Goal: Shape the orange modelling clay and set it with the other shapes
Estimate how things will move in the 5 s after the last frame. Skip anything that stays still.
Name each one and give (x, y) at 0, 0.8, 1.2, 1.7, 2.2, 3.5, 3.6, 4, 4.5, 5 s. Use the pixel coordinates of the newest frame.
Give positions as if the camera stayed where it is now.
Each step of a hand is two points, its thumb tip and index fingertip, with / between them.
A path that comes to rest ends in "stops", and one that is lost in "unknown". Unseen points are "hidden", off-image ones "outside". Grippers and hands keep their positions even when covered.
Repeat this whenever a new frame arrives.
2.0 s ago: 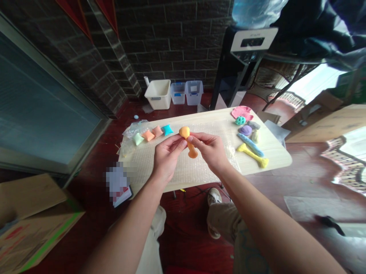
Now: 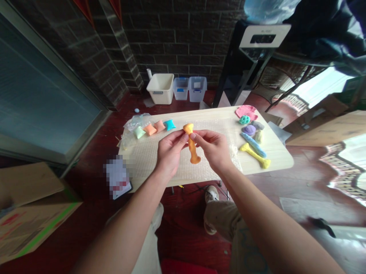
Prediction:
orange modelling clay: (192, 144) (184, 144) (177, 146) (177, 137) (181, 135) (184, 136) (183, 136) (186, 135) stops
left hand: (192, 134)/(191, 131) (183, 134)/(185, 135) (177, 135)/(179, 135) (178, 136)/(174, 131) (182, 137)/(180, 134) (186, 139)/(187, 138) (186, 139)/(188, 139) (188, 141)/(187, 143) (186, 140)/(188, 146) (185, 137)/(188, 141)
right hand: (190, 134)/(190, 134) (180, 137)/(183, 137) (175, 142)/(176, 139) (174, 133)/(174, 133) (179, 134)/(180, 133) (181, 135)/(183, 137) (181, 135)/(182, 138) (181, 136)/(184, 140) (181, 135)/(183, 138) (182, 134)/(182, 137)

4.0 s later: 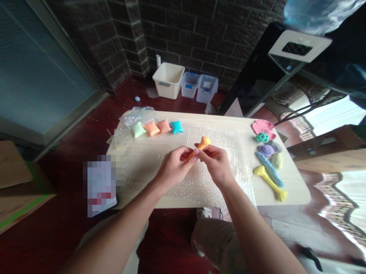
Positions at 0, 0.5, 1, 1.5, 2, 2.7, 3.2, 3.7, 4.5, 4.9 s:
orange modelling clay: (199, 148) (201, 147) (202, 147) (204, 148) (207, 151) (190, 152) (191, 152) (194, 153) (202, 171) (199, 173)
left hand: (200, 157)/(198, 158) (199, 155)/(198, 161) (199, 152)/(200, 155) (198, 154)/(194, 152) (200, 157)/(193, 150) (197, 156)/(195, 143) (197, 155)/(195, 156) (195, 156)/(196, 158) (200, 177)/(201, 173) (199, 178)/(200, 181)
right hand: (194, 149)/(196, 154) (195, 149)/(194, 151) (196, 148)/(194, 150) (198, 148)/(196, 145) (197, 150)/(198, 147) (197, 150)/(197, 143) (197, 152)/(196, 142) (202, 150)/(196, 142) (209, 146)/(184, 151) (201, 151)/(178, 154)

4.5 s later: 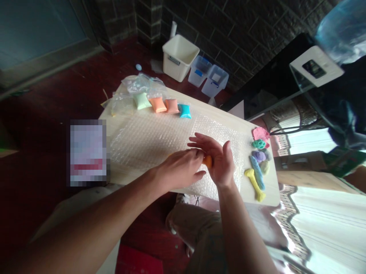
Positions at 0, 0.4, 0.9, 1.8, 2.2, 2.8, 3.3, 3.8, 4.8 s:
orange modelling clay: (208, 161) (204, 163) (209, 163) (220, 162) (213, 137) (207, 130) (213, 137) (204, 136) (201, 140)
left hand: (202, 167)/(202, 164) (200, 167)/(200, 171) (205, 167)/(204, 166) (212, 140)/(208, 142) (207, 141)/(203, 147) (209, 144)/(207, 137) (211, 160)/(214, 149) (199, 153)/(201, 149) (196, 157)/(198, 153)
right hand: (230, 138)/(196, 137) (218, 141)/(190, 139) (226, 140)/(200, 138) (213, 144)/(207, 136) (208, 144)/(203, 139) (210, 143)/(210, 137) (211, 159)/(216, 147) (198, 159)/(201, 140) (196, 160)/(196, 146)

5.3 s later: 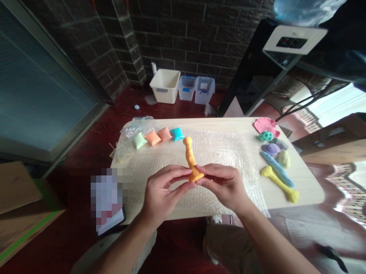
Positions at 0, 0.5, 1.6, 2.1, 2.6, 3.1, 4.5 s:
orange modelling clay: (191, 161) (194, 163) (190, 162) (187, 159) (188, 160) (189, 160) (190, 177)
left hand: (194, 183)/(193, 171) (194, 184)/(196, 178) (189, 178)/(193, 175) (188, 178)/(194, 172) (187, 178)/(192, 172) (189, 178)/(195, 174) (191, 184)/(195, 186)
right hand: (196, 183)/(195, 167) (197, 189)/(197, 173) (195, 182)/(191, 168) (194, 181)/(192, 169) (194, 181)/(190, 170) (192, 182)/(189, 171) (191, 177)/(185, 172)

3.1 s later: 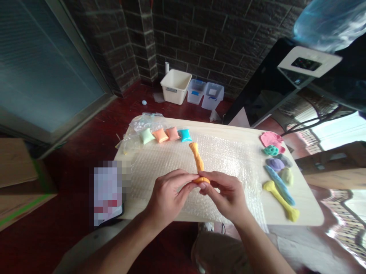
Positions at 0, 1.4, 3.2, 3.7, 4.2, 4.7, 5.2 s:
orange modelling clay: (199, 163) (196, 180) hidden (183, 185) (173, 182) (176, 178) (173, 167)
left hand: (197, 181)/(203, 178) (197, 187)/(199, 190) (198, 204)/(207, 203) (197, 189)/(184, 196) (175, 153)/(160, 165) (178, 146)/(167, 160) (167, 143)/(160, 152)
right hand: (200, 185)/(198, 174) (198, 180)/(191, 174) (180, 193)/(166, 179) (221, 158)/(194, 161) (176, 177)/(170, 184) (179, 176)/(179, 191) (179, 172)/(181, 184)

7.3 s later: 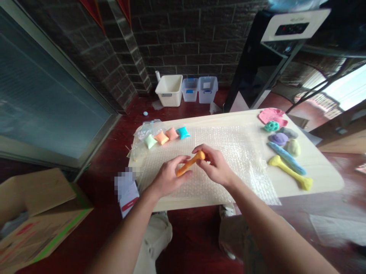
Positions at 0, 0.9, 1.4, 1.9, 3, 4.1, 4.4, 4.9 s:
orange modelling clay: (190, 163) (172, 176) (162, 184) (155, 183) (184, 169) (190, 157) (193, 163) (194, 164)
right hand: (197, 160)/(193, 155) (173, 175)/(161, 165) (172, 174)/(164, 161) (172, 176)/(165, 158) (195, 155)/(181, 152) (191, 152)/(186, 152) (190, 152)/(190, 162) (190, 153)/(186, 164)

